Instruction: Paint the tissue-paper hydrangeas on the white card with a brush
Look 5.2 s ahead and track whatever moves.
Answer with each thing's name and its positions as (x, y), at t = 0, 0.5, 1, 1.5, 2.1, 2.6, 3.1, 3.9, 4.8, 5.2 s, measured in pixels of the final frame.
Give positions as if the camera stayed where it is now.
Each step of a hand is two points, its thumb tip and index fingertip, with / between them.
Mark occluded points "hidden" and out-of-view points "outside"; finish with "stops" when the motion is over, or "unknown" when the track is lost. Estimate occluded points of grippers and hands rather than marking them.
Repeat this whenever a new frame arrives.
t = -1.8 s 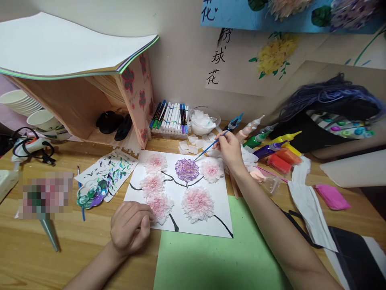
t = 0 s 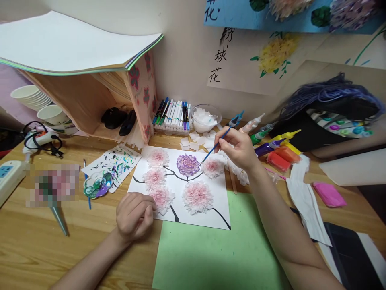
thin blue paintbrush: (215, 147) (148, 176) (89, 192) (93, 185) (96, 185) (150, 167) (237, 173) (230, 173) stops
left hand: (149, 204)/(155, 212) (111, 212)/(110, 231) (11, 192)/(41, 205) (27, 190)/(55, 203) (27, 189)/(54, 202) (49, 191)/(65, 208) (136, 195)/(140, 203) (124, 190)/(129, 200) stops
right hand: (217, 140)/(216, 143) (156, 173)/(151, 177) (89, 190)/(92, 194) (93, 182)/(97, 185) (95, 181)/(97, 185) (158, 158)/(154, 161) (255, 171)/(240, 174) (243, 170)/(232, 172) stops

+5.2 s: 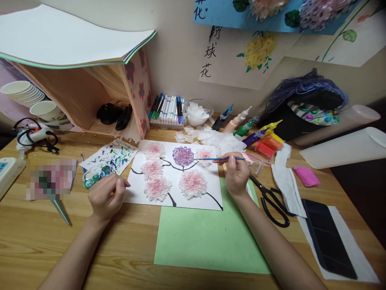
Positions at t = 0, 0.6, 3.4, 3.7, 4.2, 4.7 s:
thin blue paintbrush: (221, 160) (223, 159) (143, 163) (223, 147) (218, 154) (214, 155)
right hand: (231, 156)/(222, 159) (232, 155)/(223, 159) (154, 154)/(149, 159) (237, 139)/(226, 146) (227, 147)/(219, 153) (223, 149)/(215, 155)

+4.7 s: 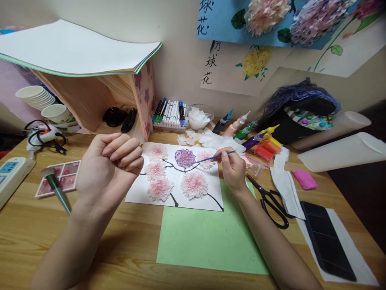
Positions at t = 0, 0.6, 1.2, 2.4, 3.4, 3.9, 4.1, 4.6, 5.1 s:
thin blue paintbrush: (215, 157) (214, 157) (220, 159) (99, 185) (221, 156) (214, 156) (214, 156) (215, 156) (212, 157)
left hand: (127, 139)/(103, 154) (125, 141)/(100, 155) (94, 136)/(69, 151) outside (91, 131)/(74, 141) (91, 133)/(73, 142) (89, 132)/(70, 141) (89, 134)/(70, 141) (86, 135)/(69, 140)
right hand: (223, 151)/(216, 156) (221, 152)/(214, 157) (227, 155)/(218, 159) (100, 181)/(101, 185) (233, 147)/(224, 153) (221, 151)/(214, 155) stops

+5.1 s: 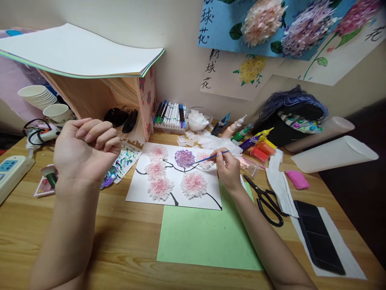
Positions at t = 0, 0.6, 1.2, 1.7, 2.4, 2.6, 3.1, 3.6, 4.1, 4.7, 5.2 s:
thin blue paintbrush: (211, 157) (214, 158) (212, 158) (207, 159) (106, 180) (105, 182) (106, 180) (160, 167) (216, 156) (209, 158) (207, 160)
left hand: (95, 133)/(78, 137) (91, 131)/(72, 137) (90, 128)/(71, 137) (71, 124)/(52, 138) outside outside outside (38, 108)/(14, 136) (127, 127)/(109, 139) (123, 127)/(103, 137) (120, 125)/(99, 138)
right hand: (219, 152)/(213, 157) (221, 153)/(213, 157) (218, 155)/(211, 158) (216, 155)/(205, 159) (108, 179)/(107, 182) (107, 180)/(106, 183) (105, 181)/(104, 184) (169, 162)/(162, 166) (223, 152)/(215, 156) (213, 157)/(206, 160) (210, 159)/(204, 161)

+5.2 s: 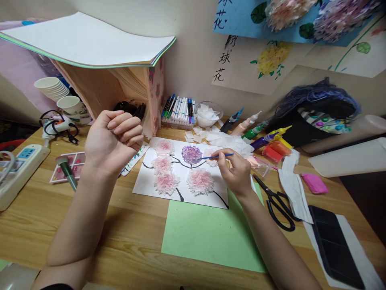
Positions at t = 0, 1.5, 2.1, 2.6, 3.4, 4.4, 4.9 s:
thin blue paintbrush: (217, 157) (215, 159) (217, 158) (215, 159) (222, 155) (133, 149) (138, 141)
left hand: (128, 117)/(108, 129) (127, 118)/(105, 128) (125, 117)/(103, 128) (120, 114)/(101, 127) (105, 109)/(84, 126) outside (8, 107)/(21, 138)
right hand: (220, 155)/(212, 158) (218, 158)/(211, 159) (220, 157)/(213, 159) (218, 159)/(212, 160) (232, 149)/(221, 155) (128, 148)/(135, 154) (140, 136)/(141, 140)

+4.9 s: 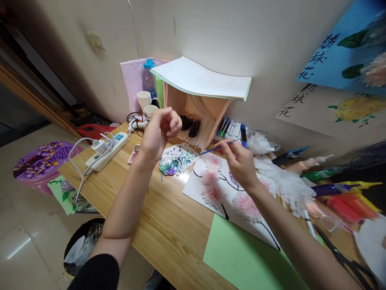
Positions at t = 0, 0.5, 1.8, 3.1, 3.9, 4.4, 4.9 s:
thin blue paintbrush: (216, 148) (302, 178) (383, 224) (275, 216) (270, 218) stops
small paint palette with green and purple paint: (169, 166) (169, 165) (193, 161) (214, 190) stops
left hand: (169, 110)/(168, 128) (171, 177)/(164, 152) (191, 159)/(187, 160) (216, 184)/(216, 179) stops
right hand: (222, 145)/(216, 148) (316, 181)/(302, 177) outside/(376, 220) (276, 219)/(266, 215) (272, 221)/(262, 218) stops

